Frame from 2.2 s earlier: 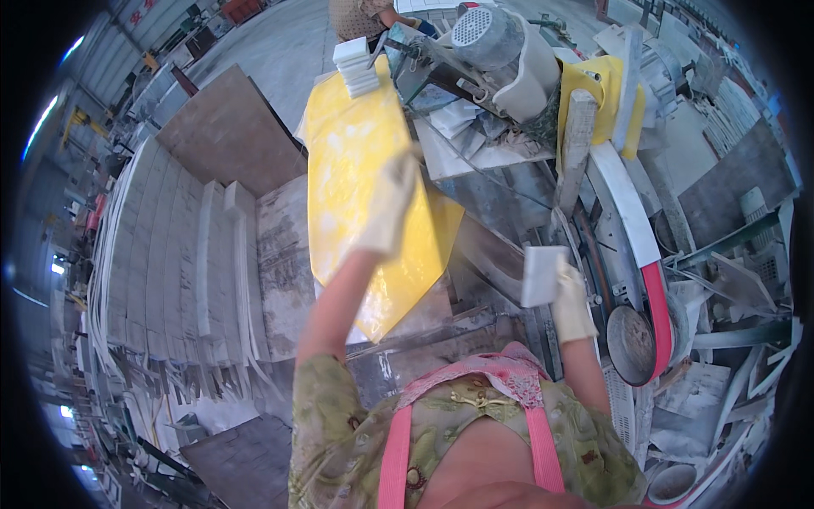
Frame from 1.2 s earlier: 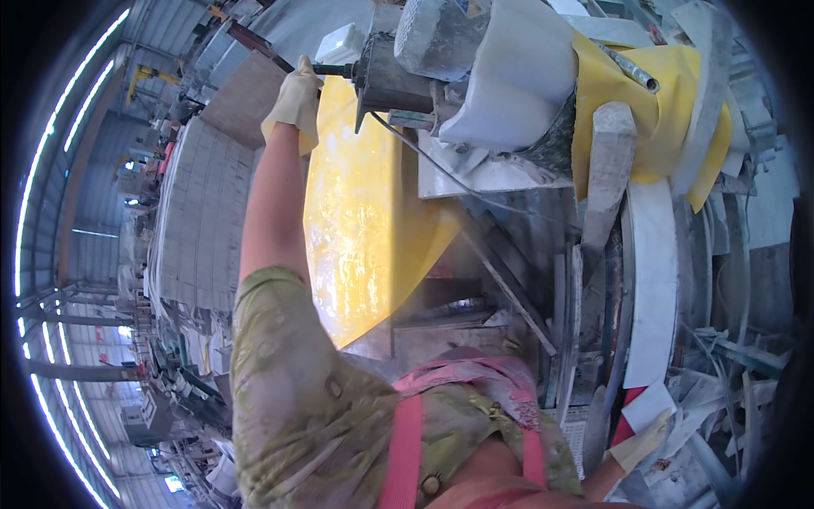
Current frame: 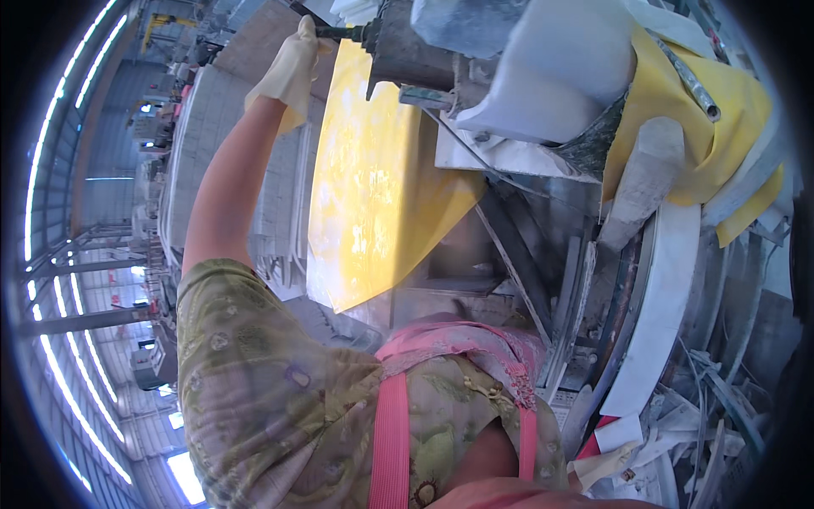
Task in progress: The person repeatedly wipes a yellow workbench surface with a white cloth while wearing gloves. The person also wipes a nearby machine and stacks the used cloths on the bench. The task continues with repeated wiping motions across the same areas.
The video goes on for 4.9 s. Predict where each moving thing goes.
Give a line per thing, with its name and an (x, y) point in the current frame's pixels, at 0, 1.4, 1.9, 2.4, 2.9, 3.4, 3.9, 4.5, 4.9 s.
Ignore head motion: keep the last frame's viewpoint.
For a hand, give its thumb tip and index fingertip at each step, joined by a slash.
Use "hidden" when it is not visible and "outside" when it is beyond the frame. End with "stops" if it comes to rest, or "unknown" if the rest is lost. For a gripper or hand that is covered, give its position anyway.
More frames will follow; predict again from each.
grey metal pipe: (688, 79) hidden hidden hidden hidden hidden hidden (708, 69) (575, 192)
white square stone tile: (618, 435) (367, 197) (354, 196) (344, 209) (341, 209) (358, 198) (347, 208) (351, 213) (357, 199)
white square stone tile: hidden (607, 414) (613, 426) (647, 417) (341, 213) hidden hidden hidden hidden
left hand: (305, 17)/(327, 47) (348, 196)/(361, 190) (337, 192)/(347, 186) (331, 207)/(346, 199) (339, 210)/(350, 212) (363, 205)/(356, 201) (353, 209)/(349, 205) (350, 212)/(342, 204) (363, 204)/(355, 202)
right hand: (635, 444)/(639, 442) (584, 396)/(576, 386) (609, 425)/(631, 403) (636, 419)/(649, 417) (338, 216)/(349, 208) (333, 113)/(345, 102) (676, 25)/(689, 45) (718, 67)/(727, 63) (570, 185)/(572, 163)

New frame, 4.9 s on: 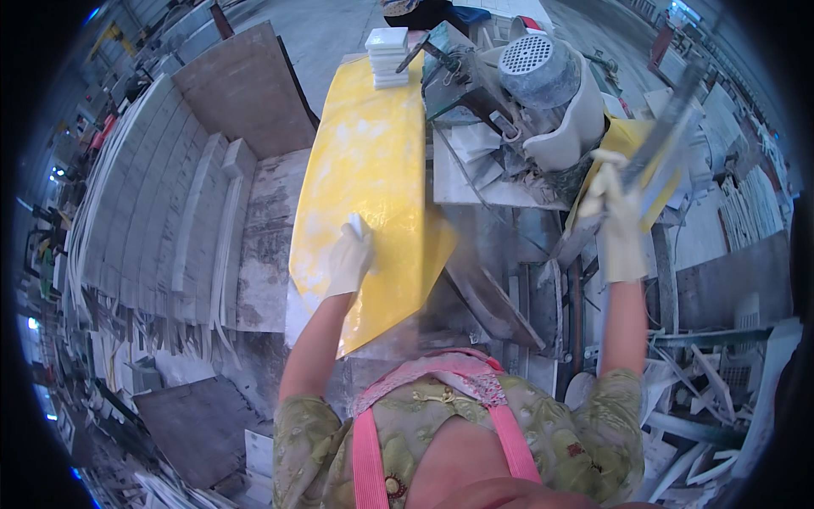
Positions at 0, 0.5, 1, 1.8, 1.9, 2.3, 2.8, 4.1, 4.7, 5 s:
grey metal pipe: (646, 148) (396, 148) (392, 153) (371, 136) (377, 137) (371, 137) (388, 141) (615, 116) (607, 106) (608, 121)
white square stone tile: (356, 229) (364, 222) (365, 221) hidden hidden hidden (359, 225) (337, 251) stops
left hand: (366, 233)/(349, 234) (379, 219)/(362, 234) (374, 225)/(361, 226) (376, 233)/(366, 220) (373, 239)/(361, 228) (372, 232)/(366, 224) (366, 227)/(357, 229) (343, 240)/(326, 238) stops
right hand: (604, 173)/(597, 165) (376, 185)/(379, 193) (370, 187)/(373, 195) (340, 155)/(335, 162) (348, 159)/(342, 166) (336, 156)/(333, 165) (364, 161)/(353, 169) (630, 129)/(628, 127) (604, 117)/(607, 114) (616, 103)/(620, 109)

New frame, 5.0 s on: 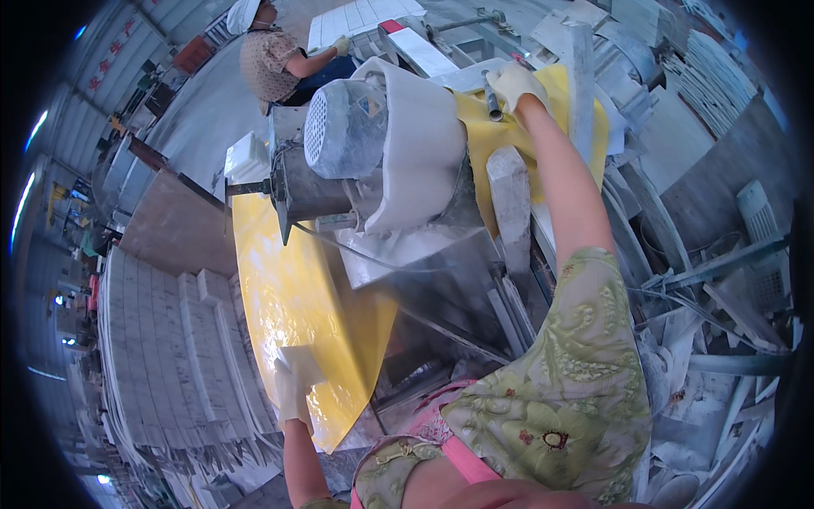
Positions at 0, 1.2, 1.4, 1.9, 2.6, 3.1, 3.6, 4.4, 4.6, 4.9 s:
white square stone tile: (299, 365) (290, 345) (292, 346) (291, 348) (288, 346) (306, 343) (312, 366) (311, 384) (310, 386) (306, 380)
white square stone tile: hidden (629, 376) (637, 375) (627, 367) (628, 348) (521, 330) (318, 373) hidden hidden hidden
white square stone tile: hidden hidden hidden hidden hidden hidden hidden (614, 345) (613, 339) (611, 320)
left hand: (295, 360)/(285, 360) (290, 335)/(287, 330) (288, 335)/(286, 331) (286, 337)/(285, 331) (297, 335)/(297, 333) (311, 343)/(311, 343) (303, 358)/(318, 360) (307, 376)/(299, 367) (306, 378)/(298, 367) (302, 373)/(291, 362)
right hand: (488, 74)/(500, 75) (615, 389)/(634, 368) (629, 389)/(644, 376) (610, 378)/(620, 356) (617, 363)/(625, 338) (533, 338)/(538, 317) (310, 385)/(320, 373) (612, 363)/(621, 333) (608, 344)/(613, 318) (606, 333)/(608, 309)

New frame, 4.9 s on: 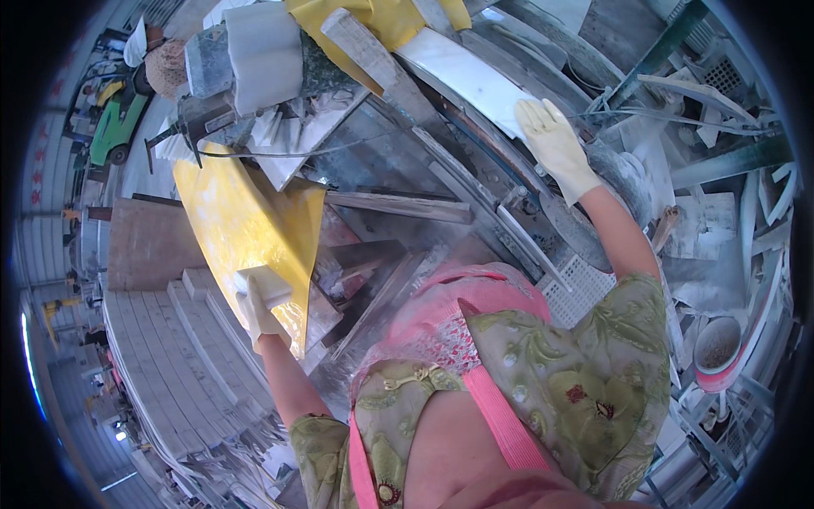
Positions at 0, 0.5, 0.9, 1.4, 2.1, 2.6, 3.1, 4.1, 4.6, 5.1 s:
white square stone tile: (529, 120) (506, 107) (421, 127) (264, 266) hidden hidden hidden hidden hidden hidden
white square stone tile: hidden hidden (475, 95) (475, 95) (496, 98) (489, 88) (262, 271) hidden hidden hidden
left hand: (249, 277)/(245, 279) (248, 277)/(247, 279) (252, 278)/(255, 272) (247, 266)/(264, 273) (252, 274)/(249, 280) (248, 271)/(245, 276) (252, 266)/(253, 266) (259, 281)/(237, 296) stops
right hand: (532, 135)/(520, 110) (513, 119)/(496, 95) (413, 128)/(422, 124) (254, 281)/(266, 263) (505, 116)/(498, 92) (486, 91)/(496, 75) (262, 261)/(263, 252) (422, 65)/(439, 45) (440, 74)/(445, 51) (448, 68)/(460, 54)

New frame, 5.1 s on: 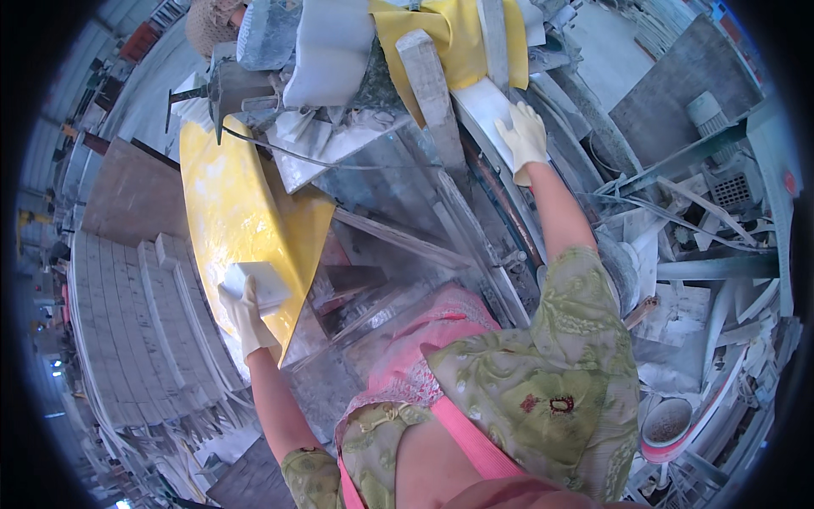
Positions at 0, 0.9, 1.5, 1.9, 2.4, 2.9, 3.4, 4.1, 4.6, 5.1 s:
white square stone tile: (252, 289) (252, 291) (253, 286) (250, 284) (252, 283) (243, 272) (246, 270) (251, 286) stops
white square stone tile: (524, 155) (524, 155) (524, 155) (545, 183) (518, 154) (259, 272) (265, 274) hidden hidden hidden
left hand: (251, 275)/(218, 283) (249, 281)/(219, 289) (247, 279)/(222, 283) (245, 277)/(224, 280) (248, 275)/(223, 277) (253, 268)/(230, 268) (248, 253)/(236, 260) (249, 281)/(219, 280) stops
right hand: (493, 123)/(508, 112) (473, 120)/(493, 104) (506, 164)/(509, 145) (532, 195)/(526, 169) (499, 162)/(503, 164) (261, 272)/(259, 250) (261, 276)/(258, 271) (395, 175)/(397, 159) (496, 139)/(508, 119) (530, 189)/(515, 156)

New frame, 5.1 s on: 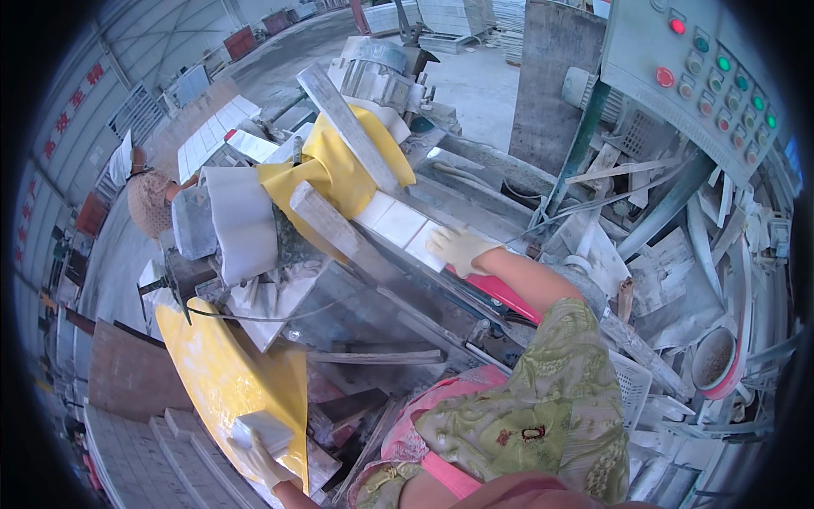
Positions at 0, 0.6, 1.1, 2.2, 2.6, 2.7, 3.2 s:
white square stone tile: (434, 246) (437, 250) (431, 246) (262, 422) hidden hidden hidden
left hand: (251, 434)/(232, 437) (249, 429)/(228, 435) (252, 427)/(228, 435) (247, 431)/(233, 433) (263, 416)/(258, 439) (269, 414)/(257, 441) (262, 428)/(255, 438)
right hand: (456, 266)/(431, 246) (459, 268)/(447, 250) (445, 247)/(444, 233) (293, 443)/(274, 412) (302, 447)/(277, 417) (303, 447)/(279, 416) (298, 453)/(276, 425)

